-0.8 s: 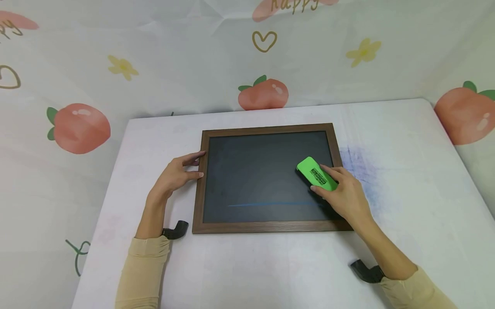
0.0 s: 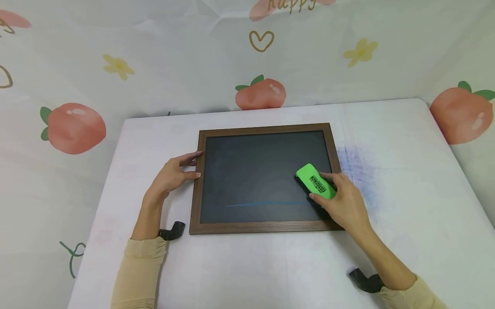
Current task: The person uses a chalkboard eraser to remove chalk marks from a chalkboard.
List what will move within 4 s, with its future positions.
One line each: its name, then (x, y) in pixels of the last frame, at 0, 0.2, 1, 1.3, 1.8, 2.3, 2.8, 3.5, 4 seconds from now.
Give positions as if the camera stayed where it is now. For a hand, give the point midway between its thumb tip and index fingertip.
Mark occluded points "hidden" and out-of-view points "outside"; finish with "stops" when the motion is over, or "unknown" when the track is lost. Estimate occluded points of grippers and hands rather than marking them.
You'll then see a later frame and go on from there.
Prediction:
green chalkboard eraser: (316, 183) (315, 184) (297, 187) (291, 188) (275, 192) (262, 195) (250, 196) (239, 201) (235, 207)
right hand: (316, 186) (315, 187) (296, 191) (291, 192) (274, 197) (260, 200) (249, 201) (237, 204) (235, 210)

